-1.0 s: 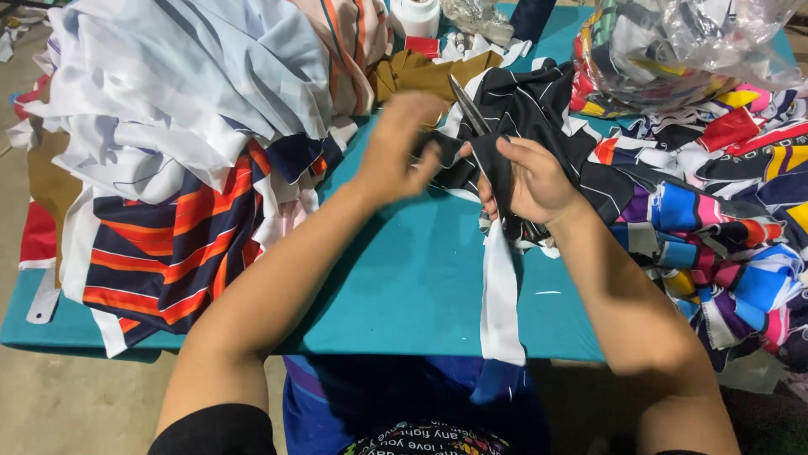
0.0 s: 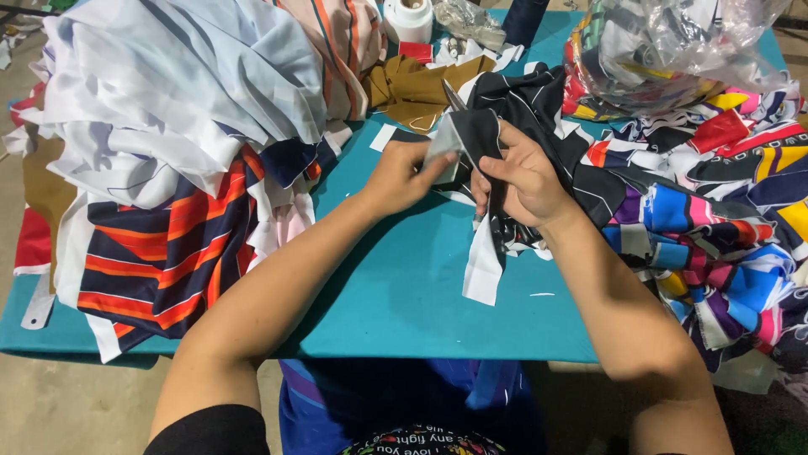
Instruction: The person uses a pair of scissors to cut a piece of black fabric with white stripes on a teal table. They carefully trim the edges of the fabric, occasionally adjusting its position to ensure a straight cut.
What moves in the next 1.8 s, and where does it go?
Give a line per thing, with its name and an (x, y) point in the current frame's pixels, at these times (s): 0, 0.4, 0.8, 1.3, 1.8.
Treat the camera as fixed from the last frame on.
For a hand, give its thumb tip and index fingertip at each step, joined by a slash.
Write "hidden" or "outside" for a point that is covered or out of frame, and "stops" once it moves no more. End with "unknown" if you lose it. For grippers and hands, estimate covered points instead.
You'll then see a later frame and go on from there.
metal scissors: (465, 120) (472, 129) (476, 133) (481, 138) (481, 138)
black fabric strip with white edges: (472, 136) (442, 142) (445, 123) (399, 154) (428, 188)
left hand: (448, 159)/(449, 168) (433, 116)/(443, 137) (433, 71)/(452, 74) (322, 126)/(344, 106) (446, 200)/(453, 157)
right hand: (481, 161)/(466, 136) (452, 169)/(458, 145) (472, 185)/(456, 177) (469, 171)/(469, 179) (457, 191)/(450, 195)

